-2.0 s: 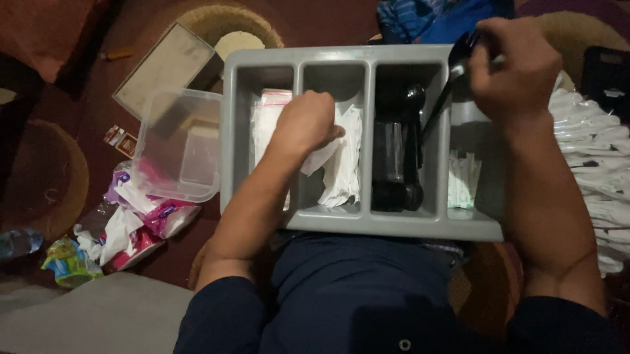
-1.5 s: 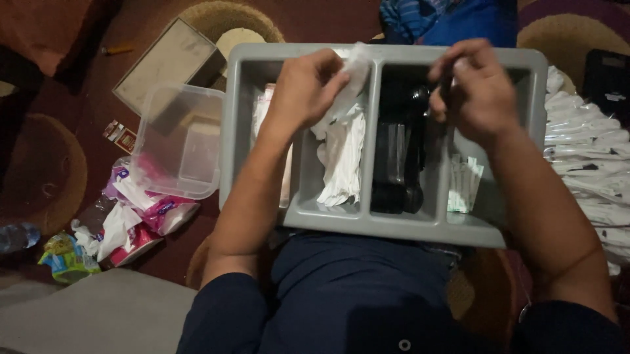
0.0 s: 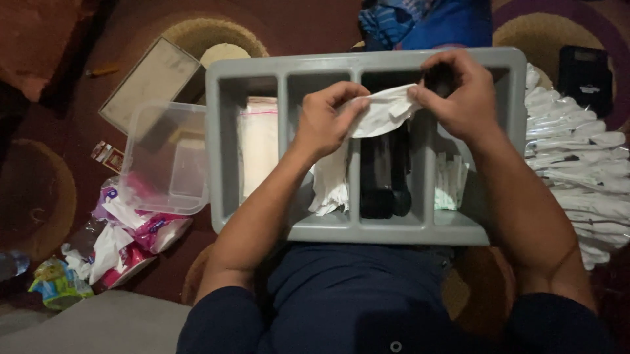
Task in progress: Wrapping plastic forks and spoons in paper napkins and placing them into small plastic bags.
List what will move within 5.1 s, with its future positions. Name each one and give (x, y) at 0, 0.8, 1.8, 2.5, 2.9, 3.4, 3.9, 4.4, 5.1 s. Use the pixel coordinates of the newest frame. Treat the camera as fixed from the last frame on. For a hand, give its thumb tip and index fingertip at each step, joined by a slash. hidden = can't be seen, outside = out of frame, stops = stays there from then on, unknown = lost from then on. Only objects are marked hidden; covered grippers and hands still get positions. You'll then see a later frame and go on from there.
black plastic fork and spoon: (440, 84) (422, 101) (463, 88) (416, 96) (409, 100) (419, 91) (430, 96) (386, 110) (382, 101)
white paper napkin: (382, 111) (374, 106) (399, 129) (370, 105) (357, 80) (371, 76) (362, 86) (373, 96) (377, 96)
left hand: (363, 105)/(368, 99) (360, 101)/(365, 97) (406, 124)/(407, 114) (349, 68)/(352, 71) (316, 53)/(321, 53) (341, 76)/(351, 82) (356, 94)/(360, 80) (371, 106)/(384, 93) (376, 132)/(373, 77)
right hand: (417, 93)/(428, 69) (411, 99)/(416, 92) (422, 95)/(448, 87) (402, 112)/(412, 77) (388, 124)/(386, 94) (396, 111)/(396, 93) (428, 89)/(409, 65) (399, 95)/(410, 85) (440, 80)/(401, 65)

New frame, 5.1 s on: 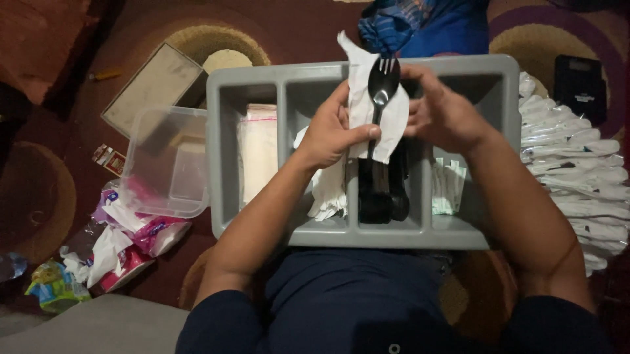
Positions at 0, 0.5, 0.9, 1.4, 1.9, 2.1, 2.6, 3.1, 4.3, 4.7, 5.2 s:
black plastic fork and spoon: (379, 105) (392, 122) (388, 119) (376, 129) (372, 126) (379, 129) (376, 139) (374, 145) (376, 141) (373, 151) (367, 147)
white paper napkin: (374, 100) (401, 96) (409, 94) (384, 111) (379, 100) (391, 105) (382, 115) (384, 121) (371, 121) (368, 125) (368, 132)
left hand: (373, 136)/(369, 82) (380, 151)/(385, 96) (377, 148)/(381, 98) (380, 137)/(375, 89) (376, 126)/(361, 78) (382, 132)/(366, 80) (378, 110)/(360, 85) (381, 112)/(379, 106) (365, 104)/(365, 84) (364, 103)/(360, 89) (368, 105)/(367, 91)
right hand: (434, 84)/(397, 70) (466, 64)/(409, 56) (454, 80)/(419, 47) (399, 154)/(383, 117) (419, 96)/(426, 83) (393, 109)/(395, 94) (379, 126)/(384, 117) (374, 133)/(383, 123) (370, 124)/(371, 111) (367, 134)/(368, 107) (386, 124)/(367, 118)

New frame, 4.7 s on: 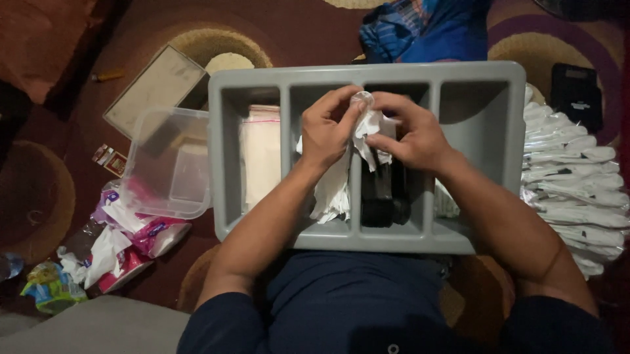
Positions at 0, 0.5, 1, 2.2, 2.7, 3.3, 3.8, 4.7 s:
black plastic fork and spoon: (374, 152) (368, 148) (387, 94) (408, 83) stops
white paper napkin: (369, 126) (369, 133) (397, 84) (415, 73) (419, 71) stops
left hand: (366, 104)/(362, 90) (370, 106)/(369, 93) (363, 108)/(365, 100) (398, 131)/(398, 105) (389, 117)/(389, 113) (398, 112)/(396, 111) (381, 110)/(382, 109) (383, 118)/(384, 118)
right hand: (368, 135)/(370, 108) (388, 125)/(368, 119) (414, 95)/(406, 66) (399, 104)/(420, 58) (401, 99)/(425, 56) (399, 100)/(422, 58) (407, 93)/(428, 56) (403, 104)/(427, 59)

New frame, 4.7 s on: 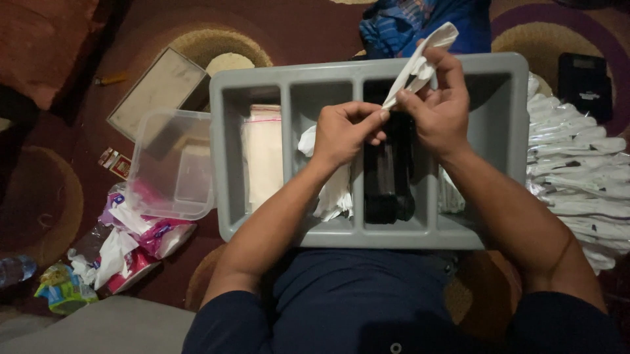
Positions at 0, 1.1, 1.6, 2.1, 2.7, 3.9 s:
white paper napkin: (418, 66) hidden hidden hidden (470, 40) (453, 51)
paper-wrapped toothpick: hidden hidden hidden (473, 157) (432, 67) (446, 60)
left hand: (383, 116)/(385, 116) (447, 170)/(443, 163) (466, 164)/(460, 167) (457, 159)/(468, 157) (403, 92)/(407, 88) (418, 109)/(417, 103)

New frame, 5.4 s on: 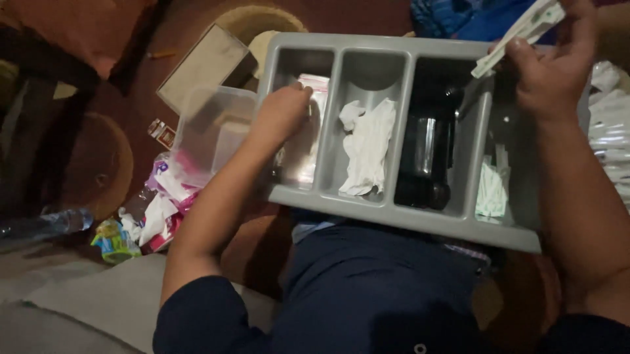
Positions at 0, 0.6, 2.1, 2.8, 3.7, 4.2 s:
white paper napkin: (522, 32) (509, 31) (468, 60) (476, 49) (437, 86) (401, 115)
paper-wrapped toothpick: (514, 41) (495, 45) (455, 86) (458, 77) (432, 108) (404, 134)
small clear plastic bag: (305, 118) (302, 96) (363, 58) (413, 72) (379, 34) (387, 24)
left hand: (299, 109)/(300, 102) (291, 92)/(296, 71) (360, 54)/(359, 25) (426, 80)/(429, 57) (387, 44)/(386, 47) (397, 40)/(393, 46)
right hand: (517, 46)/(559, 3) (494, 58)/outside (457, 105)/(476, 40) (457, 92)/(487, 27) (439, 120)/(438, 66) (409, 143)/(396, 97)

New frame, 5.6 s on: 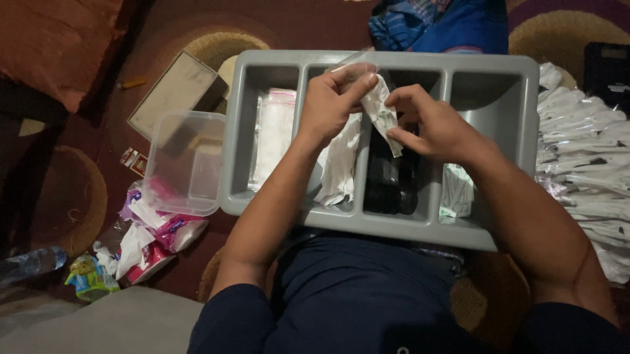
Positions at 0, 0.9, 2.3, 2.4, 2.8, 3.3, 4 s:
white paper napkin: (380, 110) (384, 105) (355, 64) (349, 62) (351, 64) (348, 67) (333, 64)
paper-wrapped toothpick: (386, 126) (392, 122) (372, 83) (370, 79) (369, 77) (364, 79) (351, 77)
small clear plastic bag: (356, 67) (359, 67) (323, 38) (317, 36) (339, 54) (343, 59) (337, 65)
left hand: (370, 81)/(376, 74) (378, 100)/(377, 88) (367, 84)/(366, 73) (363, 78)/(361, 68) (390, 94)/(378, 94) (387, 87)/(377, 95) (393, 100)/(383, 100)
right hand: (396, 139)/(393, 102) (399, 129)/(400, 96) (398, 115)/(420, 80) (397, 115)/(408, 93) (399, 105)/(404, 95) (398, 106)/(402, 96) (395, 102)/(408, 89)

